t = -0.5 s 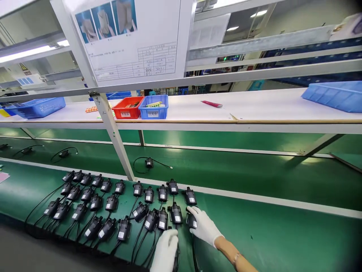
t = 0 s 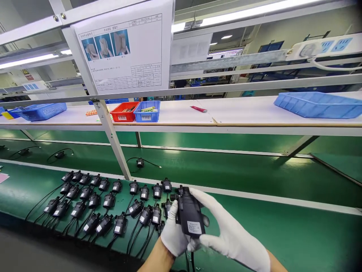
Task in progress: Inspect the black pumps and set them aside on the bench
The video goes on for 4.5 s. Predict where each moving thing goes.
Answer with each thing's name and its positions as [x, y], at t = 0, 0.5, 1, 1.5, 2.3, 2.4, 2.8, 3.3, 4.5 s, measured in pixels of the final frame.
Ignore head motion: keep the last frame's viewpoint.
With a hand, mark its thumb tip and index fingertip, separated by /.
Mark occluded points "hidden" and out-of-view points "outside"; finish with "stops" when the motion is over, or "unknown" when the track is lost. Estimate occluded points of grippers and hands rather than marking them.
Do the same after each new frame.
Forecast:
black pump with cable: [190, 215] [194, 216] [194, 224] [199, 222] [219, 178] [214, 174] [191, 171] [132, 166] [132, 166]
black pump with cable: [183, 192] [183, 192] [183, 192] [183, 192] [183, 192] [183, 192] [183, 192] [183, 192] [205, 222]
left hand: [175, 199]/[204, 209] [207, 234]/[174, 192] [185, 229]/[184, 201] [178, 231]/[197, 243] [181, 169]/[184, 171] [181, 165]/[183, 167] [166, 164]/[163, 162] [164, 175]/[164, 173] [219, 235]/[185, 194]
right hand: [195, 233]/[192, 191] [193, 233]/[192, 198] [197, 235]/[184, 207] [197, 236]/[187, 206] [217, 175]/[221, 178] [211, 171]/[215, 174] [191, 168]/[195, 170] [181, 192]/[178, 180] [196, 226]/[194, 197]

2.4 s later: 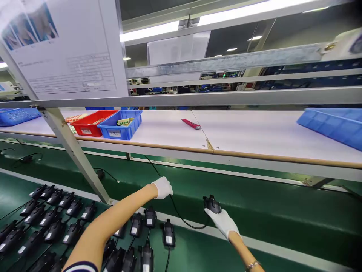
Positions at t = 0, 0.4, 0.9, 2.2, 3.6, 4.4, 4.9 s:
black pump with cable: [212, 205] [186, 194] [118, 181] stops
black pump with cable: [169, 233] [169, 233] [167, 233] outside outside [208, 192] [188, 198]
left hand: [165, 197]/[168, 199] [151, 188]/[149, 185] [144, 207]/[145, 202] outside outside [172, 191]/[171, 189] outside
right hand: [206, 207]/[211, 212] [183, 195]/[188, 198] [165, 233]/[164, 212] outside outside [206, 194]/[213, 200] [151, 239]/[151, 228]

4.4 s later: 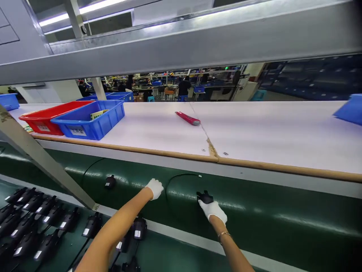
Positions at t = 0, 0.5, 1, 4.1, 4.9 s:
black pump with cable: [205, 199] [123, 183] stops
black pump with cable: outside outside outside hidden [199, 221]
left hand: [163, 196]/[162, 195] outside outside [203, 243]/[208, 247] outside
right hand: [202, 199]/[210, 206] [136, 255]/[138, 241] outside outside [183, 210]/[186, 206]

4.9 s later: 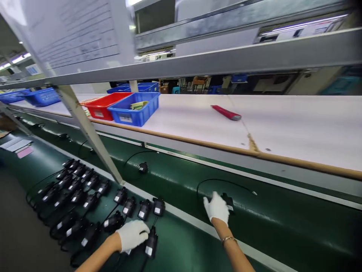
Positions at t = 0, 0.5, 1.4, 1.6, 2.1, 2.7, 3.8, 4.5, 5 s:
black pump with cable: [151, 244] [137, 254] hidden hidden hidden hidden hidden outside [245, 205]
left hand: [148, 235]/[151, 235] [117, 271]/outside outside/[77, 267] outside outside outside outside [225, 185]/[227, 189] [150, 235]/[150, 233]
right hand: [202, 200]/[206, 197] [142, 263]/[142, 231] outside outside outside outside outside [322, 250]/[329, 263] [232, 207]/[239, 206]

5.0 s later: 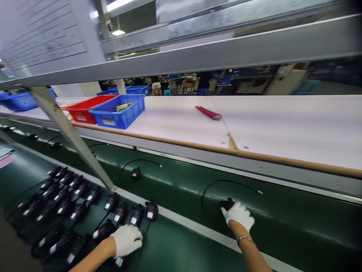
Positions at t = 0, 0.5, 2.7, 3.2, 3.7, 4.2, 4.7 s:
black pump with cable: [151, 211] [148, 218] outside outside outside outside outside
left hand: [141, 244]/[142, 242] outside outside outside outside outside [215, 240]/[209, 232]
right hand: [222, 205]/[229, 204] [142, 222]/[143, 209] outside outside unknown

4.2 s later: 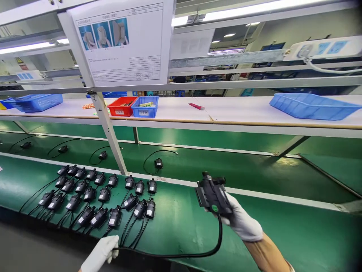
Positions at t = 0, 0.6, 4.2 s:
black pump with cable: [213, 195] [259, 155] [125, 176]
left hand: [119, 233]/[115, 252] [211, 171]/[207, 170] [145, 201]/[162, 210]
right hand: [216, 191]/[203, 200] [247, 181]/[255, 187] [157, 218]/[151, 198]

